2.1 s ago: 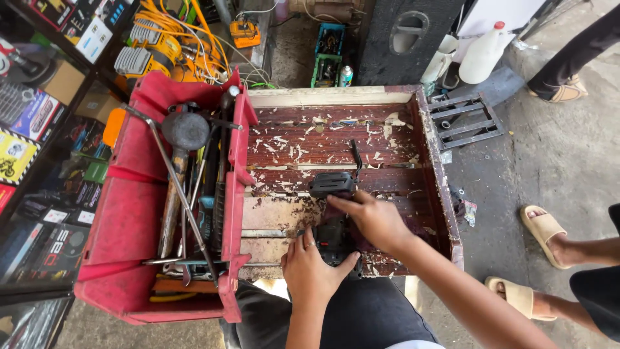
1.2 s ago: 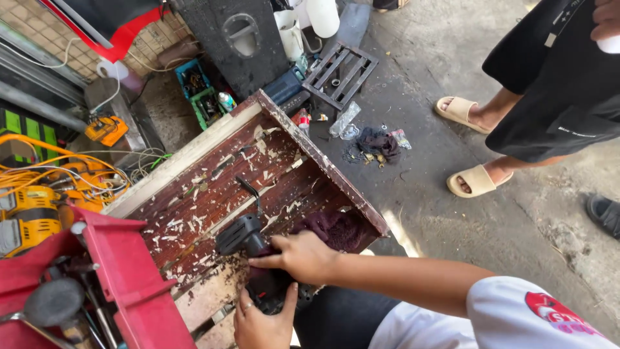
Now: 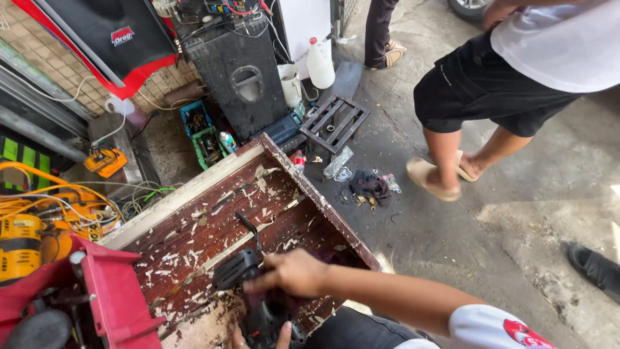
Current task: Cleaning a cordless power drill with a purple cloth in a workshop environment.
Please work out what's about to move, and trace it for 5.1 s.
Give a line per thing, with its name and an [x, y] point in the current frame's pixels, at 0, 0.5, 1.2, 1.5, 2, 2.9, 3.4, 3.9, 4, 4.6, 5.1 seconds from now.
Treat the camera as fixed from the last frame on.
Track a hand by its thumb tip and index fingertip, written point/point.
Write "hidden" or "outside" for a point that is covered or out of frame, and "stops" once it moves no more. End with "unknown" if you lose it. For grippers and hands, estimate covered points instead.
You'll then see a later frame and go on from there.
black cordless drill: [257, 301] [258, 291] [258, 286] [259, 283] [259, 284] [257, 291] [262, 282] [259, 291] [258, 289] [249, 299] [250, 300]
purple cloth: [329, 260] [324, 257] [273, 265] [286, 265] [283, 266] [286, 272] [298, 257] [293, 271] [295, 271] [292, 270] [299, 279]
left hand: [287, 323]/[236, 322] [293, 315]/[239, 315] [295, 306]/[243, 310] [296, 301]/[244, 307] [297, 299]/[246, 304] [290, 308]/[241, 306] [300, 306]/[247, 306] [296, 313]/[242, 309] [296, 314]/[243, 309] [294, 331]/[217, 343] [292, 337]/[225, 343]
right hand: [270, 285]/[248, 292] [268, 280]/[241, 286] [267, 257]/[245, 248] [277, 240]/[260, 225] [267, 245]/[256, 233] [296, 265]/[272, 259] [271, 284]/[251, 281] [270, 305]/[254, 299] [284, 300]/[265, 297] [307, 289]/[270, 303] [297, 317]/[267, 314]

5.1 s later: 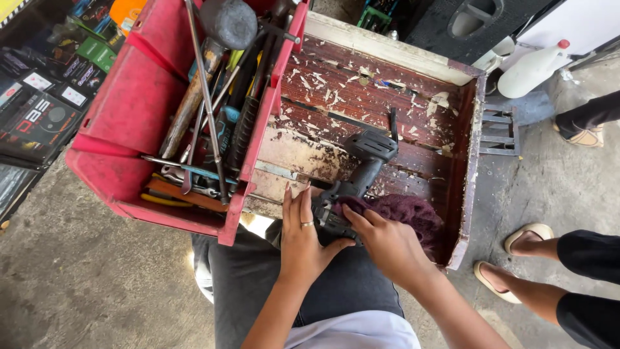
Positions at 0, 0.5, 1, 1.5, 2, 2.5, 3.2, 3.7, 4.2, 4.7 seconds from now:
purple cloth: [405, 212] [400, 210] [400, 218] [407, 216] [391, 228] [405, 220] stops
left hand: [355, 240]/[307, 188] [355, 239]/[308, 190] [356, 241]/[305, 194] [368, 234]/[322, 198] [326, 221]/[309, 196] [346, 229]/[323, 201] [348, 234]/[320, 202] stops
right hand: [368, 232]/[350, 205] [370, 232]/[364, 212] [406, 245]/[393, 224] [364, 243]/[357, 215] [341, 246]/[342, 220] [355, 246]/[355, 215] [366, 246]/[364, 216] [368, 244]/[365, 212] [370, 248]/[365, 215] [378, 251]/[367, 214]

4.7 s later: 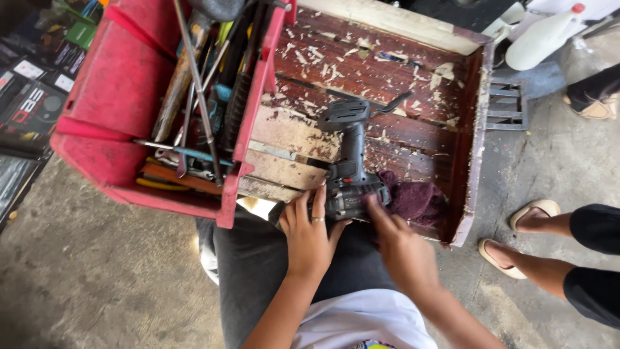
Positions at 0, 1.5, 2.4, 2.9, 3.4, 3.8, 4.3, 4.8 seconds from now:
black cordless drill: [351, 161] [346, 173] [355, 165] [339, 156] [324, 147] [324, 157] [324, 156] [329, 154]
purple cloth: [412, 202] [394, 188] [442, 211] [420, 202] [426, 192] [417, 189] stops
left hand: [349, 219]/[322, 185] [325, 232]/[319, 189] [324, 200]/[329, 181] unknown
right hand: [382, 234]/[372, 196] [362, 176]/[354, 167] [408, 175]/[408, 166] [387, 163]/[381, 152] [386, 160]/[383, 151] [379, 157]/[376, 150] [373, 156]/[370, 151] [371, 157]/[369, 151]

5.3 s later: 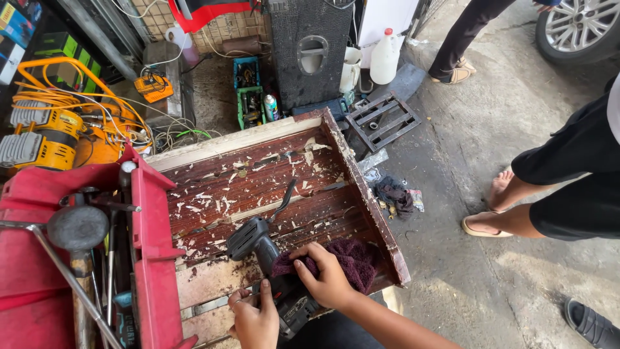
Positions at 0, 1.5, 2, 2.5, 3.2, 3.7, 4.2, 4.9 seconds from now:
black cordless drill: [274, 266] [276, 263] [278, 264] [273, 269] [282, 264] [271, 269] [261, 275] [256, 279]
left hand: [266, 280]/[249, 293] [282, 290]/[266, 278] [285, 287]/[271, 275] [263, 286]/[260, 277] [273, 277]/[266, 279] [249, 287]/[250, 285] [263, 280]/[260, 290] [269, 296]/[257, 288]
right hand: [296, 261]/[291, 258] [306, 256]/[298, 254] [306, 255]/[301, 255] [309, 254]/[303, 254] [311, 254]/[307, 258] [299, 252]/[293, 253] stops

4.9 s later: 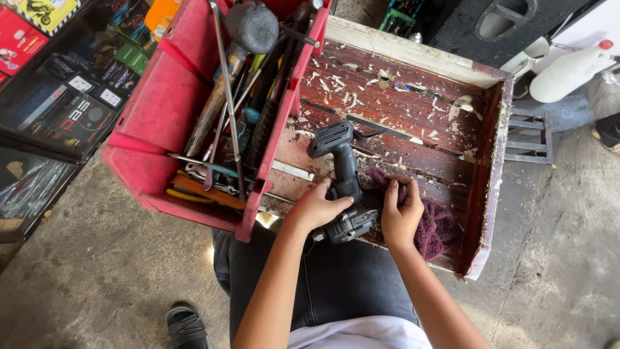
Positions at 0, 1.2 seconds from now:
left hand: [354, 200]/[337, 188] [352, 179]/[331, 190]

